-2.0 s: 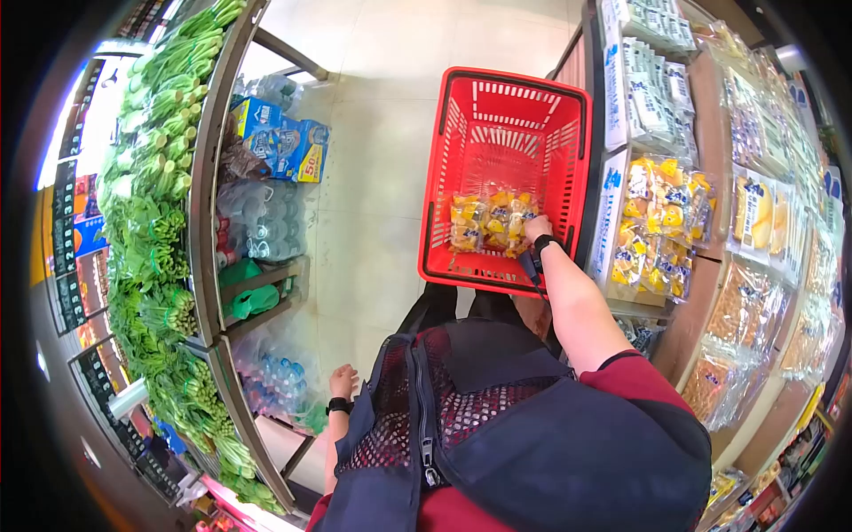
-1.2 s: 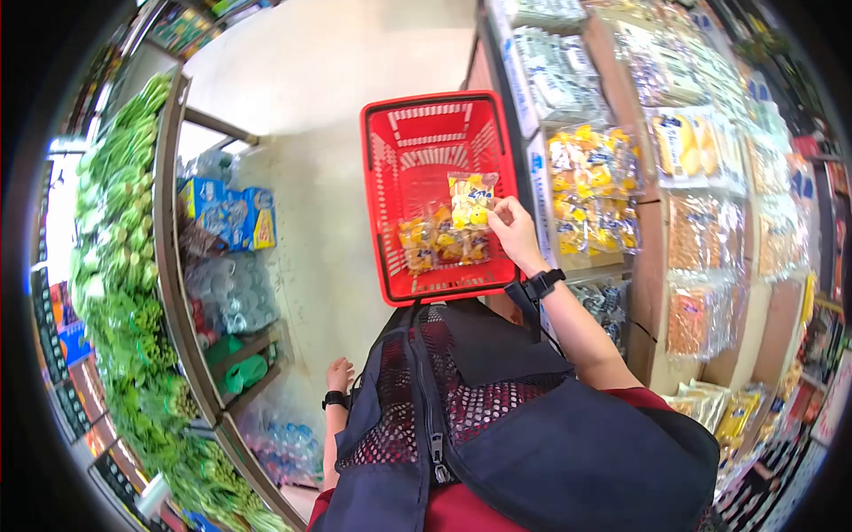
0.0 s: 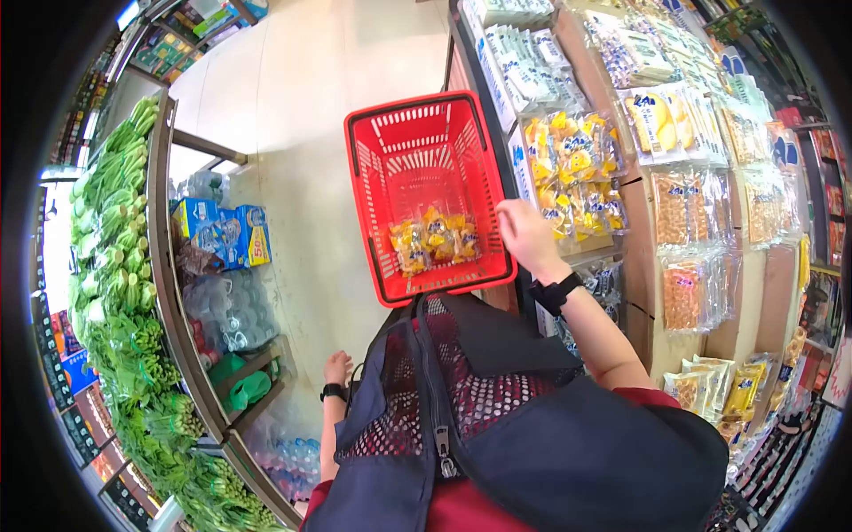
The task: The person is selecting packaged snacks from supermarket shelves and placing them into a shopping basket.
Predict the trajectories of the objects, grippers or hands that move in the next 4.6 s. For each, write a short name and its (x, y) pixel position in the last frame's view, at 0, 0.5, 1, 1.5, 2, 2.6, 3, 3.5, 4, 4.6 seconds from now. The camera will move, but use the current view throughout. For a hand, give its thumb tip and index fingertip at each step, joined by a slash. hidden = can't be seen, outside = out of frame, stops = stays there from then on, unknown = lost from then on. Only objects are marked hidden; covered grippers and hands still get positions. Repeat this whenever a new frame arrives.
yellow mini bun packet: (461, 239) (461, 239) (452, 234) (451, 234) (487, 216) (624, 210) (614, 201) (615, 208) stops
left hand: (343, 350)/(343, 348) (341, 384)/(341, 382) (347, 407)/(345, 405) (342, 394)/(340, 392) (343, 339)/(343, 337) (341, 323)/(342, 321) (342, 338)/(342, 336) (340, 339)/(341, 337) (340, 403)/(340, 401) (338, 397)/(337, 395)
right hand: (500, 221)/(500, 210) (456, 244)/(467, 244) (454, 241)/(462, 239) (455, 243)/(460, 242) (502, 229)/(506, 229) (631, 226)/(638, 223) (619, 210)/(623, 203) (516, 215)/(520, 209) (451, 241)/(456, 240) (456, 226)/(458, 228)

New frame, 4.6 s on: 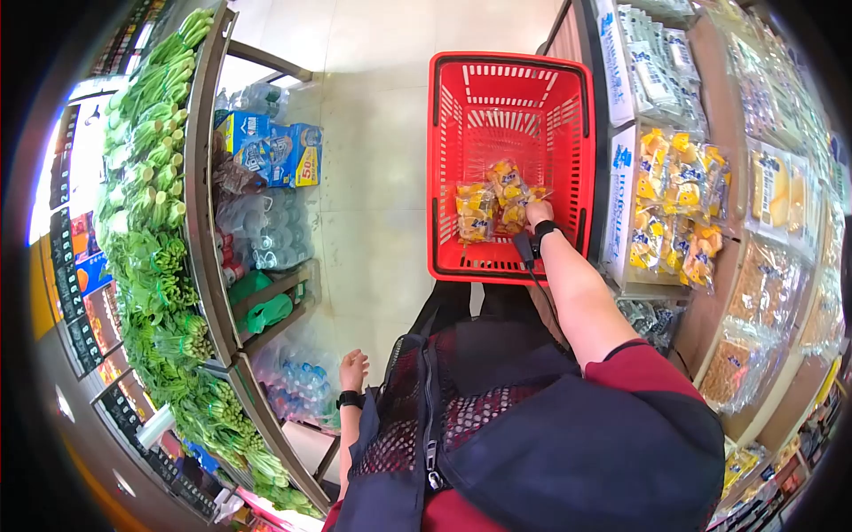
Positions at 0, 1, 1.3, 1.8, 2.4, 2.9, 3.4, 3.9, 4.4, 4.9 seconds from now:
yellow mini bun packet: (516, 201) (721, 277) (706, 270) (698, 252) stops
yellow mini bun packet: (513, 219) (513, 219) (513, 219) (513, 219) (513, 219) (515, 214) (525, 218) (574, 228) (694, 259) (676, 247)
left hand: (360, 354)/(359, 350) (375, 285)/(375, 281) (370, 301)/(371, 297) (373, 299)/(373, 294) (366, 327)/(365, 322) (368, 381)/(366, 378) (367, 341)/(365, 338) (380, 277)/(381, 274) (384, 287)/(384, 284) (378, 285)/(379, 281)
right hand: (528, 205)/(529, 207) (722, 293)/(722, 295) (714, 277)/(719, 282) (702, 269)/(720, 266) (522, 219)/(528, 221) (516, 216)/(522, 221) (523, 212)/(528, 210) (593, 250)/(595, 250) (698, 280)/(701, 283) (685, 263)/(690, 266)

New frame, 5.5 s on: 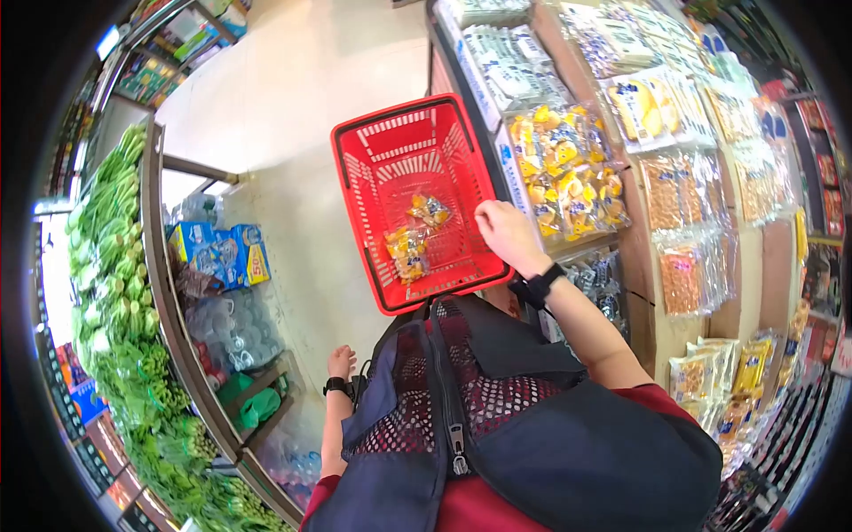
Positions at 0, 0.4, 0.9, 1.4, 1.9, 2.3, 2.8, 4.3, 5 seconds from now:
yellow mini bun packet: (429, 210) (429, 210) (428, 210) (436, 203) (450, 205) (525, 218) (556, 210) stops
left hand: (347, 347)/(348, 346) (355, 397)/(352, 395) (368, 424)/(366, 423) (366, 412)/(364, 409) (345, 343)/(345, 341) (350, 330)/(351, 326) (347, 341)/(348, 338) (343, 388)/(342, 385) (349, 403)/(348, 401)
right hand: (479, 218)/(482, 215) (440, 213)/(446, 207) (437, 215)/(445, 209) (440, 209)/(445, 207) (470, 223)/(472, 222) (553, 231)/(554, 228) (562, 215)/(567, 214) (410, 261)/(416, 261) (408, 248)/(415, 246)

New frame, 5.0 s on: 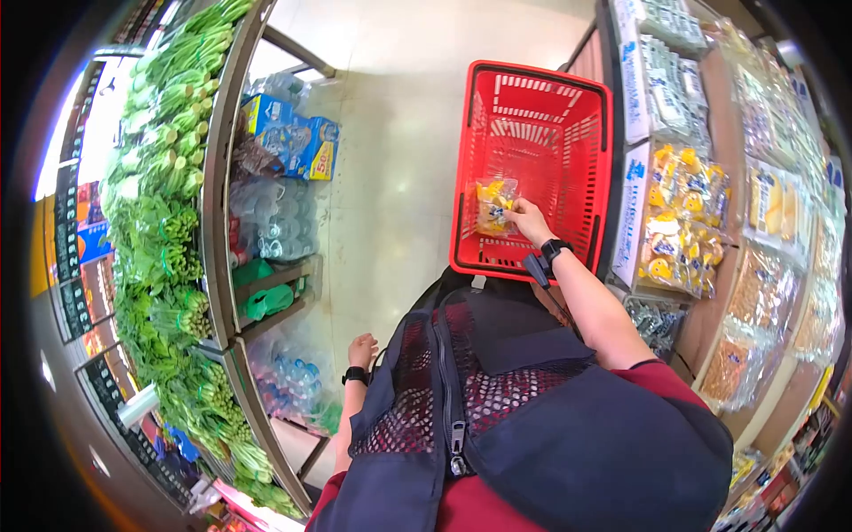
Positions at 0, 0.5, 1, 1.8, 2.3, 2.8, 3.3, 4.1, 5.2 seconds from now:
yellow mini bun packet: (495, 206) (587, 223) (734, 276) (707, 256) (705, 254) (699, 253) stops
yellow mini bun packet: hidden (497, 212) (497, 212) (497, 212) (497, 212) (497, 212) (497, 212) (510, 198) (728, 203)
left hand: (371, 337)/(369, 334) (404, 263)/(404, 259) (404, 266)/(405, 263) (402, 276)/(401, 273) (401, 277)/(401, 274) (403, 278)/(403, 273) (383, 310)/(383, 307) (378, 324)/(377, 319) (391, 292)/(394, 289)
right hand: (505, 214)/(511, 215) (611, 247)/(612, 245) (745, 296)/(747, 299) (729, 269)/(730, 274) (716, 268)/(719, 272) (700, 264)/(707, 264) (514, 218)/(520, 213) (520, 201)/(527, 201) (748, 219)/(753, 216)

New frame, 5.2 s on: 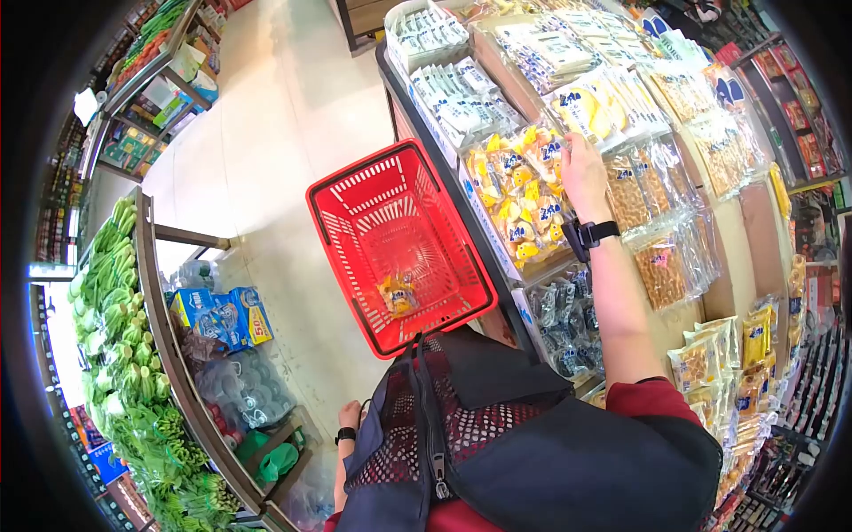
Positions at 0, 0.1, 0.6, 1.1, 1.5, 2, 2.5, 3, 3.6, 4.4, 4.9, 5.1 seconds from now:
yellow mini bun packet: (398, 293) (398, 293) (398, 293) (398, 293) (396, 290) (393, 274) (468, 259) (593, 204) stops
yellow mini bun packet: hidden hidden hidden hidden hidden hidden hidden (403, 294) (403, 294) (400, 283) (420, 277) (455, 271)
left hand: (357, 402)/(358, 399) (358, 398)/(359, 395) (349, 390)/(350, 388) (338, 350)/(340, 345) (346, 354)/(349, 347) (371, 295)/(378, 282) (445, 280)/(449, 264) (382, 289)/(390, 280) (330, 321)/(337, 314) (332, 345)/(338, 341) (406, 281)/(415, 274) (443, 271)/(453, 265)
right hand: (563, 148)/(566, 140) (566, 152)/(569, 139) (520, 194)/(520, 183) (406, 298)/(415, 292) (396, 293)/(399, 287) (411, 283)/(418, 282) (490, 269)/(496, 264) (611, 207)/(614, 205) (442, 246)/(441, 240) (400, 282)/(403, 280) (434, 282)/(441, 284) (468, 282)/(477, 266)

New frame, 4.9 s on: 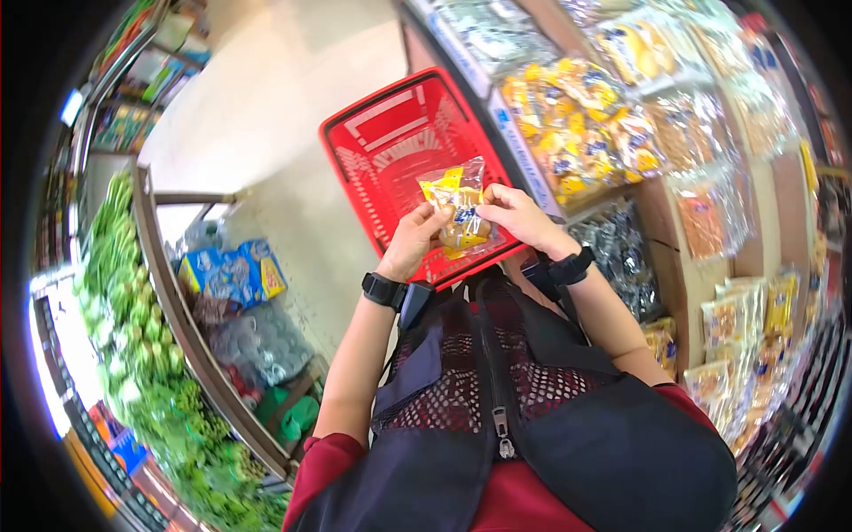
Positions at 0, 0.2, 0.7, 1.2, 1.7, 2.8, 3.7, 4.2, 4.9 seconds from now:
red plastic shopping basket: (422, 177) (422, 177) (422, 177) (422, 177) (422, 177) (428, 192) (444, 203) (453, 192) (456, 191)
yellow mini bun packet: (458, 206) (498, 200) (604, 147) stops
left hand: (444, 210)/(452, 203) (487, 198)/(495, 192) (467, 200)/(475, 193) (386, 233)/(395, 225) (371, 245)/(368, 249) (406, 261)/(401, 257) (408, 271)/(395, 260) (425, 278)/(408, 263) (440, 290)/(421, 264)
right hand: (477, 211)/(483, 213) (517, 211)/(525, 193) (624, 146)/(634, 128) (634, 167)/(648, 150) (610, 288)/(620, 276) (565, 345)/(564, 342) (480, 246)/(466, 248) (495, 242)/(480, 242) (549, 285)/(544, 286)

